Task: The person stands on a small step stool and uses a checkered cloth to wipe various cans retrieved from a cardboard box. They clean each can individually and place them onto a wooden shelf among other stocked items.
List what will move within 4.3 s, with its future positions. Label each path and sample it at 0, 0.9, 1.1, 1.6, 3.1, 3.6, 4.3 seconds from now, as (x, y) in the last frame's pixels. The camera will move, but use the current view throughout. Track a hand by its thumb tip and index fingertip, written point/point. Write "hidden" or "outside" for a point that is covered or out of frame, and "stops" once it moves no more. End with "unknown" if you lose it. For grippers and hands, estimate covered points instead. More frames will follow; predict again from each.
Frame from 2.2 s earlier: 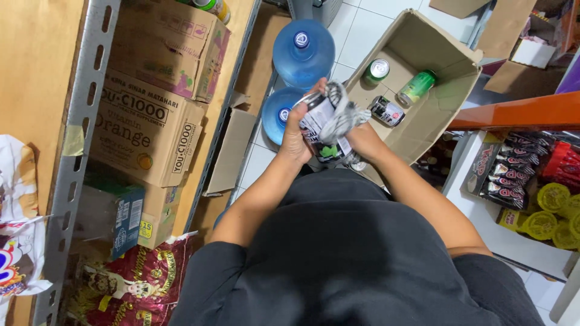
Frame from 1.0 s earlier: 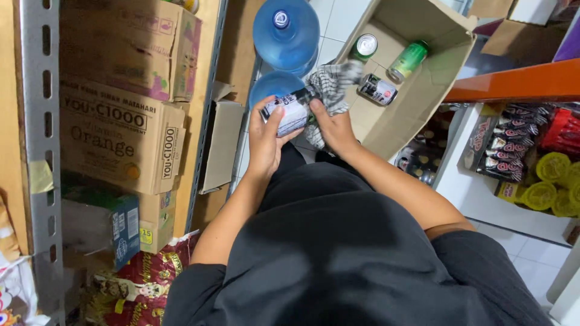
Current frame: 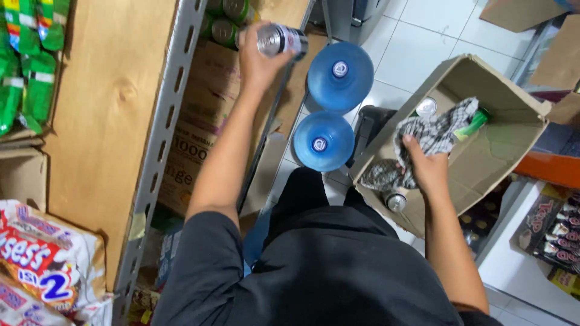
black-and-white checkered cloth: (430, 140) (426, 153) (426, 154) (452, 156) (434, 170) (470, 180) (452, 177)
black-and-white grass jelly drink can: (281, 42) (277, 28) (276, 27) (263, 19) hidden hidden hidden
black-and-white grass jelly drink can: (428, 140) (428, 140) (428, 140) (428, 140) (424, 139) (402, 168) (389, 152)
left hand: (293, 53)/(268, 24) (282, 40)/(272, 10) (280, 37)/(268, 6) (268, 31)/outside (384, 182)/(379, 151) (410, 182)/(408, 142) (389, 166)/(377, 125)
right hand: (407, 137)/(407, 140) (407, 153)/(407, 159) (407, 155)/(406, 161) (442, 151)/(444, 153) (427, 159)/(439, 155) (481, 163)/(482, 146) (460, 148)/(434, 129)

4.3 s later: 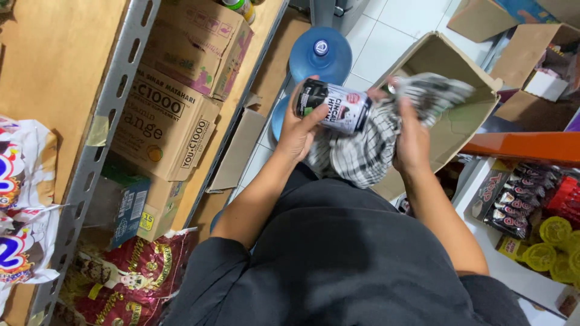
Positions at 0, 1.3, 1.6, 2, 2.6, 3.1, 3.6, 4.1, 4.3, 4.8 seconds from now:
black-and-white checkered cloth: (385, 131) (408, 110) (424, 114) (367, 158) (385, 124) (339, 112) (334, 137) (351, 137) (367, 142) (513, 164)
black-and-white grass jelly drink can: (333, 107) (359, 113) (371, 123) (349, 132) (354, 107) (319, 60) outside outside outside outside
left hand: (328, 115)/(323, 81) (352, 131)/(346, 102) (364, 144)/(351, 108) (357, 139)/(347, 85) (350, 124)/(349, 83) (315, 70)/(295, 49) outside outside outside outside
right hand: (390, 102)/(373, 87) (362, 116)/(392, 76) (373, 122)/(393, 84) (377, 111)/(347, 114) (389, 90)/(373, 87) (338, 111)/(338, 83) (339, 129)/(340, 120) (350, 134)/(352, 128) (367, 139)/(370, 137) (505, 148)/(524, 152)

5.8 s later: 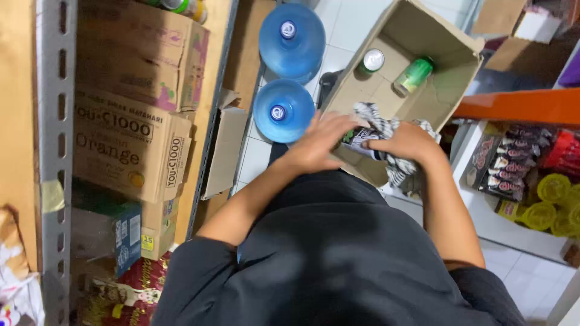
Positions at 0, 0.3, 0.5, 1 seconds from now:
black-and-white checkered cloth: (399, 140) (408, 134) (392, 133) (355, 121)
black-and-white grass jelly drink can: (364, 142) (352, 144) (343, 164) (325, 193)
left hand: (339, 167)/(352, 125) (353, 163)/(352, 119) (351, 172)/(344, 131) (326, 172)/(351, 157)
right hand: (366, 150)/(382, 140) (387, 133)/(390, 111) (364, 139)/(373, 116) (337, 149)/(336, 125)

